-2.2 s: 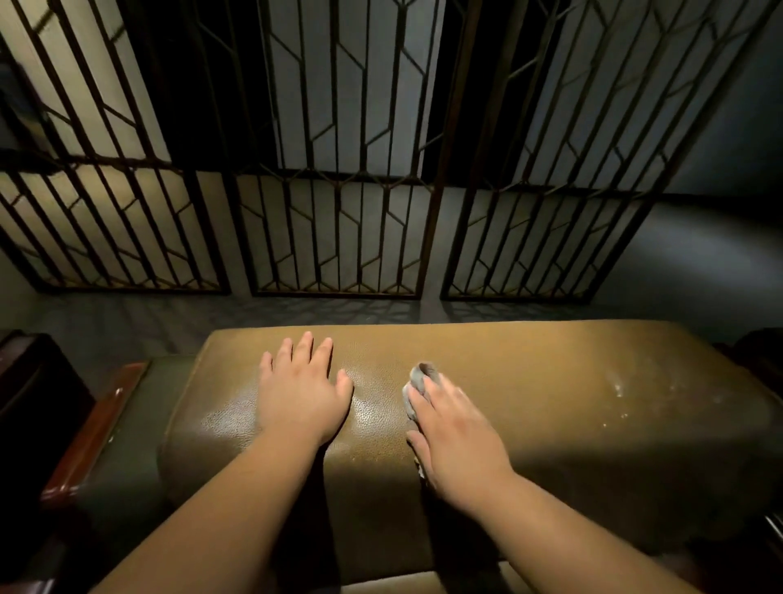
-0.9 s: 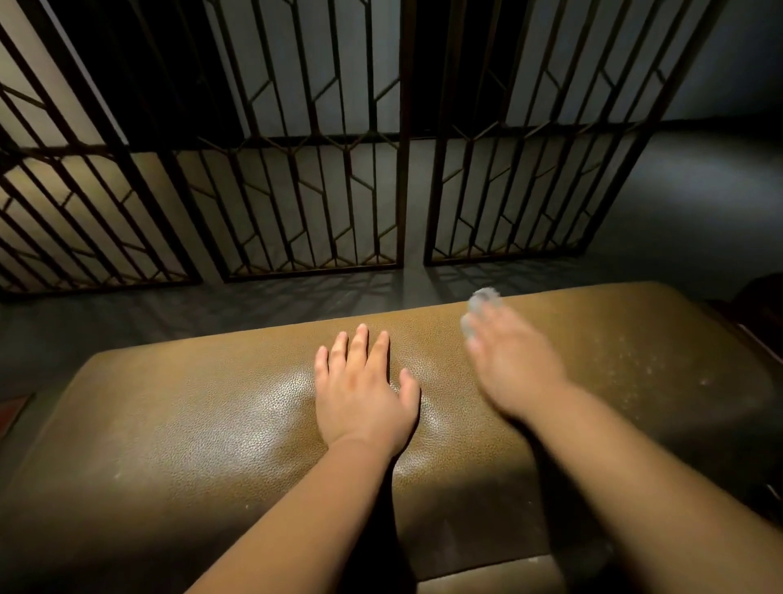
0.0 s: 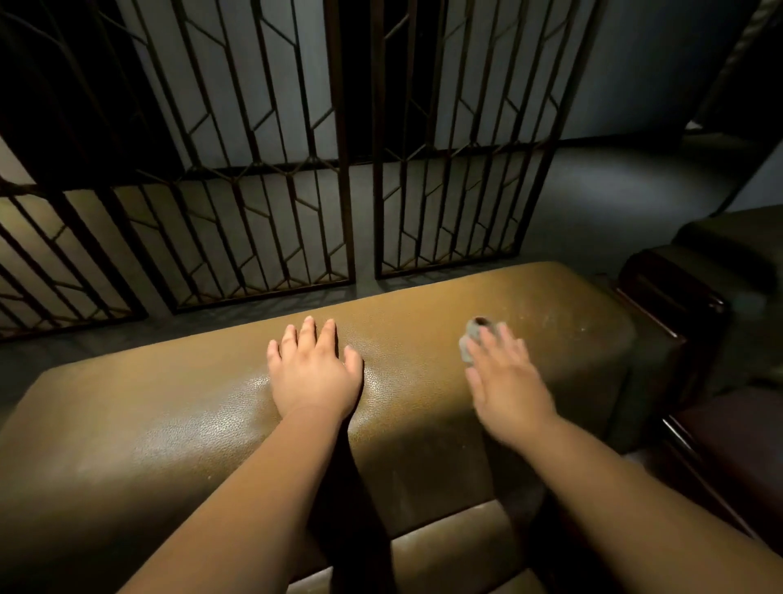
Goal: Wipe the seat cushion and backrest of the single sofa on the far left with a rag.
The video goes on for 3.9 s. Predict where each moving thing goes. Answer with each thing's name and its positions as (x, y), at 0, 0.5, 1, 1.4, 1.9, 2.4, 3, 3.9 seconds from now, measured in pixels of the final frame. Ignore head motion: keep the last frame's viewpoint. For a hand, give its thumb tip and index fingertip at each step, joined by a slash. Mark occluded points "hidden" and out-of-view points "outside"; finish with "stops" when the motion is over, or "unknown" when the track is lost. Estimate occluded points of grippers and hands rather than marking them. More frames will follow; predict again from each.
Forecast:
small grey rag: (475, 337) (506, 329) (471, 312) (523, 307) (510, 324) (488, 293) (541, 253) (566, 356)
left hand: (348, 345)/(328, 321) (451, 341)/(424, 308) (445, 344)/(421, 314) (445, 345)/(420, 315) (444, 345)/(420, 316) (444, 346)/(419, 316) (443, 347)/(420, 316) (464, 341)/(443, 313)
right hand: (479, 359)/(478, 326) (508, 352)/(505, 321) (479, 336)/(468, 311) (530, 327)/(524, 308) (521, 349)/(513, 328) (491, 312)/(481, 292) (529, 272)/(522, 262) (538, 376)/(568, 340)

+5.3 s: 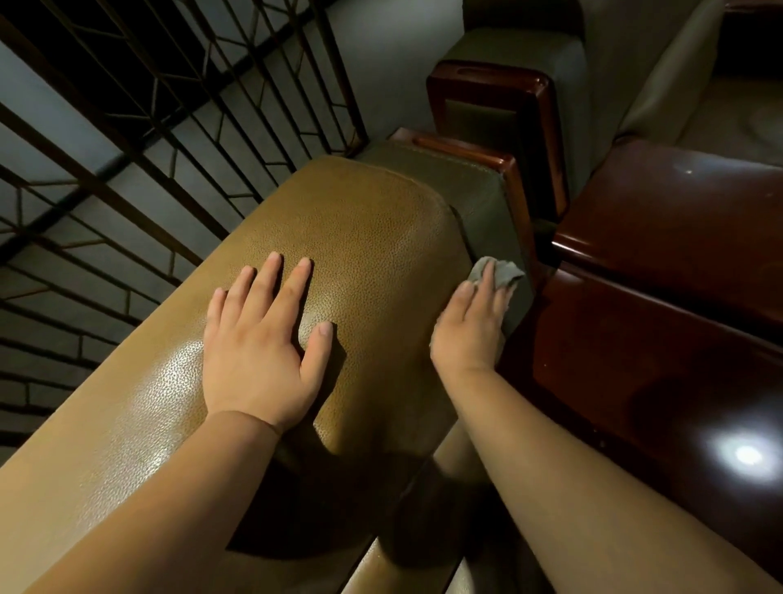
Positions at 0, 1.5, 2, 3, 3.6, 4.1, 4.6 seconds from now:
small grey rag: (493, 277) (435, 339) (403, 333) (461, 366) (406, 417) (318, 426) (313, 467)
left hand: (322, 318)/(300, 262) (321, 318)/(296, 260) (322, 318)/(296, 261) (322, 320)/(298, 261) (323, 327)/(305, 270) (204, 482)/(197, 401) (203, 481)/(190, 402)
right hand: (468, 281)/(493, 260) (408, 352)/(452, 314) (364, 376)/(405, 315) (425, 377)/(454, 351) (383, 410)/(423, 401) (288, 456)/(343, 394) (261, 514)/(316, 446)

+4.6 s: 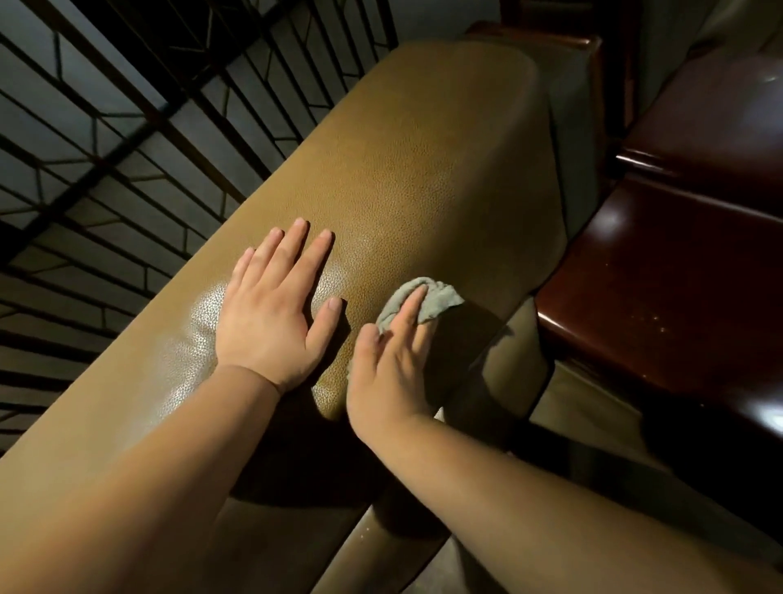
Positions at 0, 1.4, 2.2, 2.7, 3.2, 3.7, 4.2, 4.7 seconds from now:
small grey rag: (414, 304) (340, 318) (369, 349) (334, 400) (382, 410) (451, 383) (465, 367) (429, 337)
left hand: (333, 292)/(318, 232) (260, 368)/(264, 306) (264, 391)/(234, 325) (265, 390)/(238, 325) (308, 427)/(303, 356) (305, 420)/(299, 353) stops
right hand: (374, 332)/(412, 293) (308, 345)/(353, 282) (338, 405)/(371, 334) (301, 453)/(328, 386) (336, 448)/(382, 393) (417, 404)/(460, 371) (434, 387)/(470, 358) (397, 361)/(433, 323)

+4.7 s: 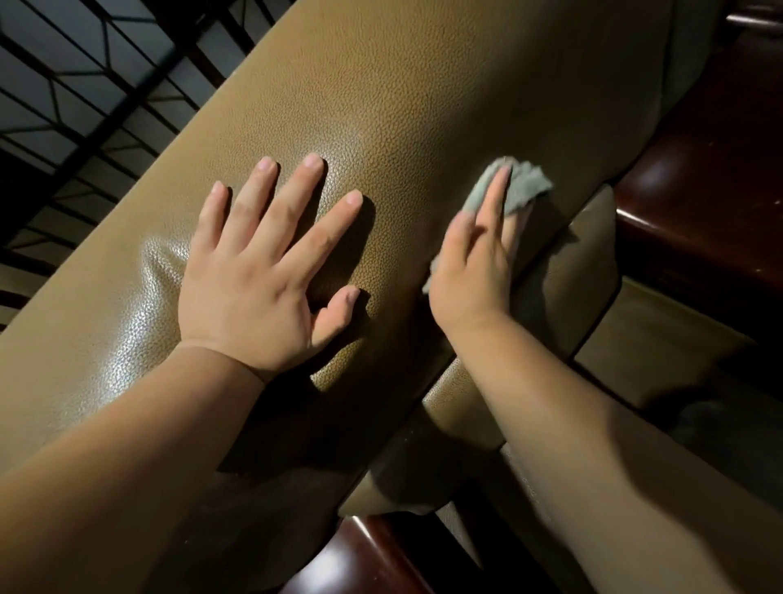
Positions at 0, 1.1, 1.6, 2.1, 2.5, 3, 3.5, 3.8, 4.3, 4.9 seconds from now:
small grey rag: (502, 192) (339, 396) (395, 430) (316, 401) (185, 523) (307, 512) (413, 424) (436, 410) (554, 280) (582, 210)
left hand: (350, 276)/(345, 190) (258, 378)/(225, 284) (260, 375)/(223, 281) (187, 399)/(161, 311) (61, 513)/(11, 437) (81, 525)/(2, 448) (232, 542)/(183, 482) (380, 443)/(395, 388) (528, 372)/(515, 309) (521, 384)/(516, 317)
right hand: (461, 219)/(504, 181) (287, 436)/(326, 381) (347, 455)/(399, 412) (259, 463)/(311, 401) (145, 587)/(166, 513) (254, 543)/(311, 497) (382, 454)/(419, 409) (413, 454)/(431, 399) (538, 313)/(546, 269) (582, 208)/(608, 181)

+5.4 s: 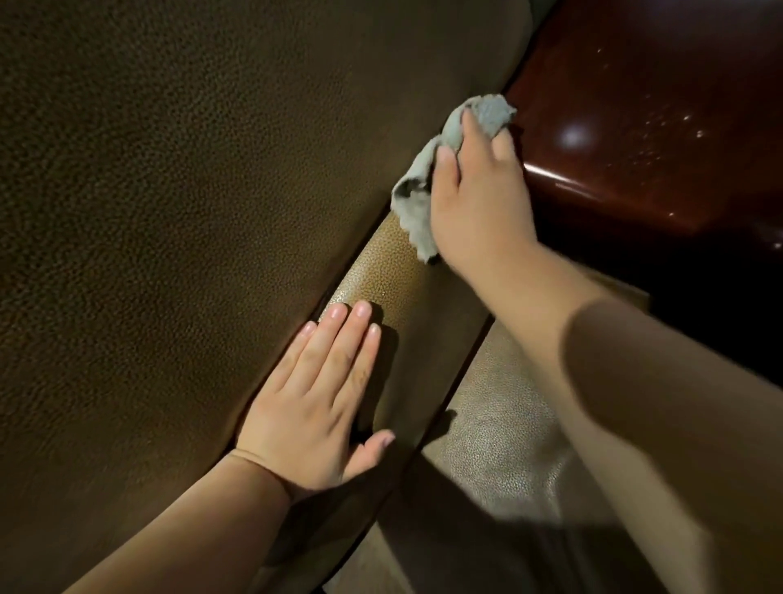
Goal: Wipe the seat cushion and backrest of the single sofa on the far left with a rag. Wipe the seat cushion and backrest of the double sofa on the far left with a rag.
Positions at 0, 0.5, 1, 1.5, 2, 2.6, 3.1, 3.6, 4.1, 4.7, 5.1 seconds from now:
small grey rag: (440, 165) (455, 268) (432, 293) (435, 342) (450, 343) (416, 303) (404, 418) (378, 456) outside hidden hidden
left hand: (384, 413)/(362, 318) (387, 410)/(362, 317) (386, 408)/(360, 316) (391, 413)/(361, 315) (395, 417)/(363, 317) (291, 581)/(232, 499) outside/(219, 533) outside/(218, 533) outside unknown
right hand: (450, 145)/(472, 112) (446, 280)/(489, 229) (419, 300)/(470, 248) (400, 366)/(454, 308) (424, 367)/(469, 320) (394, 313)/(435, 263) (394, 434)/(436, 395) (358, 469)/(410, 420) outside unknown

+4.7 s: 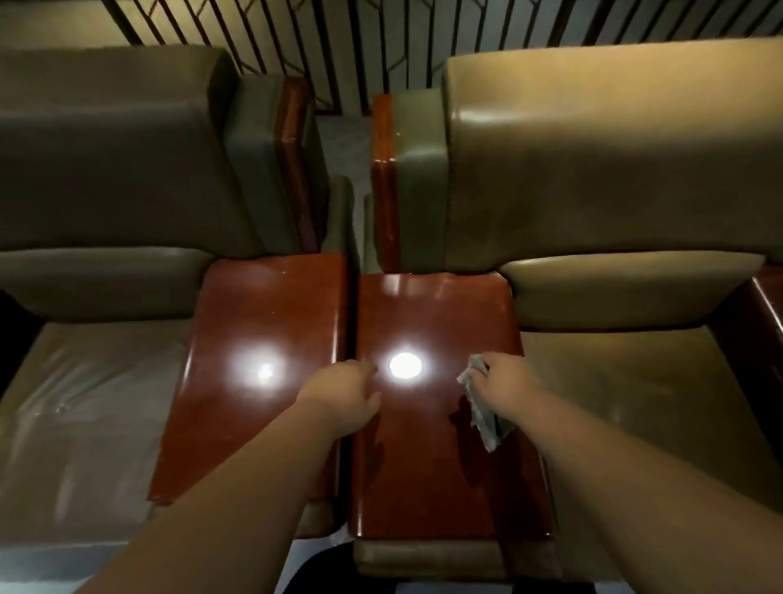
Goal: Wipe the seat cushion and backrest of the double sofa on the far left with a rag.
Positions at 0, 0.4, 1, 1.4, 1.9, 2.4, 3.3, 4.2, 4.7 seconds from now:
small grey rag: (483, 402) (384, 427) (258, 563) outside outside outside outside outside outside
left hand: (382, 391)/(377, 366) (252, 409)/(255, 371) outside/(90, 546) outside outside outside outside outside outside
right hand: (472, 369)/(475, 375) (368, 389)/(375, 393) (239, 513)/(236, 535) (100, 558)/(119, 543) outside outside outside outside outside

